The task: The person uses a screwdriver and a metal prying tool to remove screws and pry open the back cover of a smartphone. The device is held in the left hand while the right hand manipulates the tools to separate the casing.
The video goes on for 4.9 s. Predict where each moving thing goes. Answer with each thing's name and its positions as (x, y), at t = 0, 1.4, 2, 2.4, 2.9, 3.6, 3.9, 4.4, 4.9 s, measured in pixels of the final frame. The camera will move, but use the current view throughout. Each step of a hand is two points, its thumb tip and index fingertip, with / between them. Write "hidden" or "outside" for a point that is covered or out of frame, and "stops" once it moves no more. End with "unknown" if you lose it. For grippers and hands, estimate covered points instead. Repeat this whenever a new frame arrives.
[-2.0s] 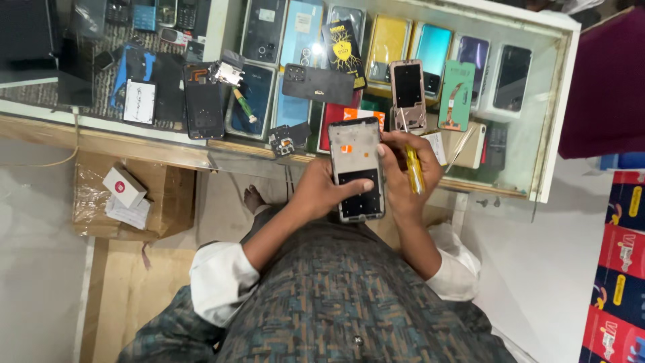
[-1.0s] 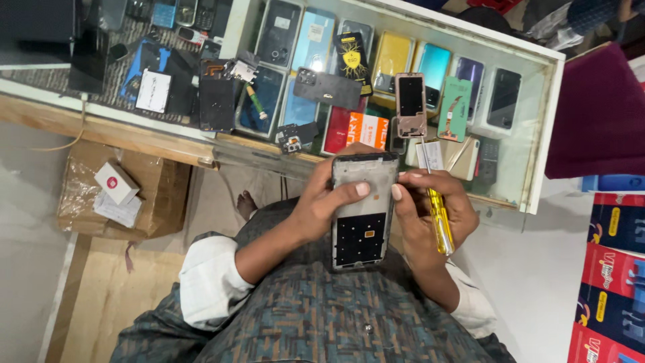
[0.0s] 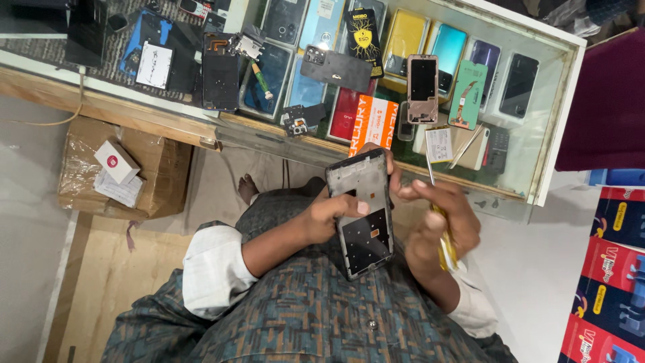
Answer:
grey and black smartphone chassis: (361, 214) (369, 222) (366, 221) (370, 208) (375, 198) (374, 199) (372, 204) (373, 211) (374, 213)
yellow-handled screwdriver: (439, 222) (408, 244) (407, 245) (410, 230) (418, 214) (414, 213) (410, 218) (411, 215) (419, 215)
left hand: (358, 210)/(392, 168) (365, 217)/(396, 178) (360, 217)/(393, 175) (363, 201)/(393, 158) (370, 190)/(400, 149) (372, 196)/(400, 155) (370, 201)/(399, 162) (368, 206)/(398, 169) (366, 208)/(395, 181)
right hand: (427, 211)/(423, 187) (394, 216)/(406, 209) (395, 217)/(408, 210) (396, 199)/(409, 194) (402, 188)/(416, 181) (399, 187)/(412, 178) (396, 191)/(409, 184) (396, 194)/(410, 186) (402, 193)/(415, 185)

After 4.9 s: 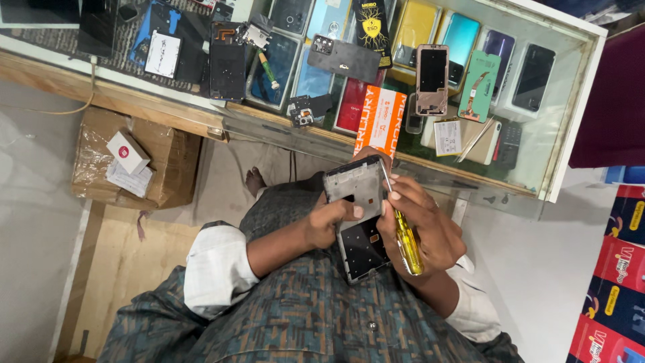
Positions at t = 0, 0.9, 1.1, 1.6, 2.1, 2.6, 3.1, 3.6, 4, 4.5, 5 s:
grey and black smartphone chassis: (360, 218) (361, 217) (362, 221) (359, 219) (358, 223) (361, 227) (359, 226) (358, 221) (362, 225) (362, 232) (358, 223)
yellow-handled screwdriver: (400, 223) (406, 221) (405, 230) (410, 222) (417, 225) (424, 225) (427, 221) (435, 214) (540, 196) (428, 169) (393, 182)
left hand: (351, 213)/(383, 186) (351, 210)/(384, 185) (349, 215)/(387, 183) (358, 211)/(372, 203) (348, 213)/(383, 190) (348, 215)/(390, 200) (347, 207)/(393, 192) (348, 203)/(398, 191) (352, 205)/(409, 184) (364, 201)/(398, 184) (371, 179)/(389, 188)
right hand: (383, 199)/(396, 192) (388, 197)/(401, 188) (391, 202)/(403, 198) (388, 194)/(399, 186) (390, 198)/(403, 191) (393, 199)/(406, 193) (394, 195)/(407, 190) (401, 193)/(414, 185) (525, 164)/(488, 169) (411, 177)/(415, 159) (397, 188)/(404, 166)

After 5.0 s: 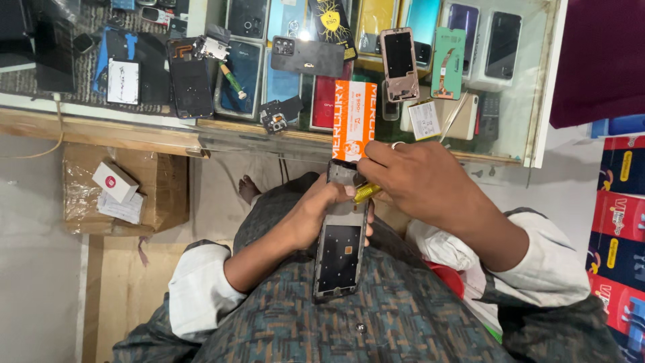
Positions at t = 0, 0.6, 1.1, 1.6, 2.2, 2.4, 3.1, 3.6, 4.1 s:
grey and black smartphone chassis: (343, 230) (340, 214) (353, 219) (349, 191) (349, 150) (342, 147) (334, 149) stops
yellow-handled screwdriver: (368, 189) (438, 169) (413, 155) (380, 165) (428, 140) (414, 146) (381, 156) stops
left hand: (348, 188)/(367, 192) (345, 172)/(378, 177) (365, 179)/(388, 181) (359, 159)/(377, 180) (355, 125)/(376, 145) (352, 123)/(364, 143) (345, 131)/(337, 145) stops
right hand: (373, 193)/(375, 172) (415, 167)/(416, 161) (385, 159)/(385, 160) (381, 175)/(384, 157) (415, 132)/(408, 137) (416, 135)/(402, 134) (374, 149)/(377, 140) stops

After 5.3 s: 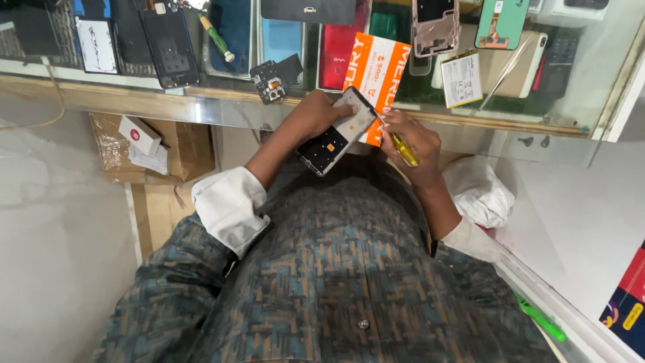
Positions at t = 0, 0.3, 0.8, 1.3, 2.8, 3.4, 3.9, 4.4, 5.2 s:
orange and white Mercury box: (374, 88) (374, 88) (376, 88) (377, 90) (376, 95) (379, 94) (382, 96) stops
left hand: (356, 111)/(331, 125) (358, 111)/(333, 124) (359, 110)/(335, 121) (359, 111)/(333, 124) (361, 114)/(337, 123) (365, 117)/(335, 125) stops

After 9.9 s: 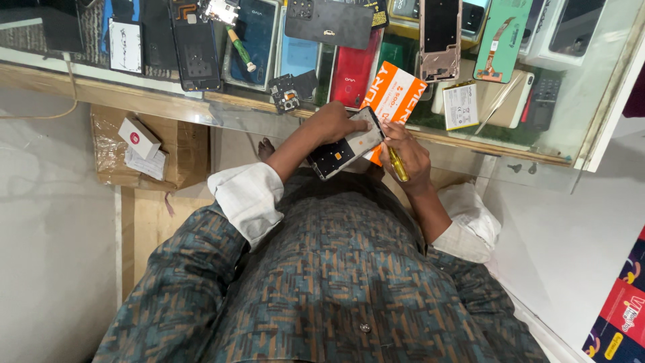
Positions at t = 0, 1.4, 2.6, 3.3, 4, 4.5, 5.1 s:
yellow-handled screwdriver: (392, 155) (388, 149) (388, 149) (387, 139) (387, 138) (389, 141) (444, 115)
right hand: (380, 138)/(387, 137) (379, 137)/(384, 132) (379, 135)/(384, 131) (379, 130)/(384, 124) (377, 126)/(383, 125) (377, 125)/(382, 121) (417, 98)/(416, 107)

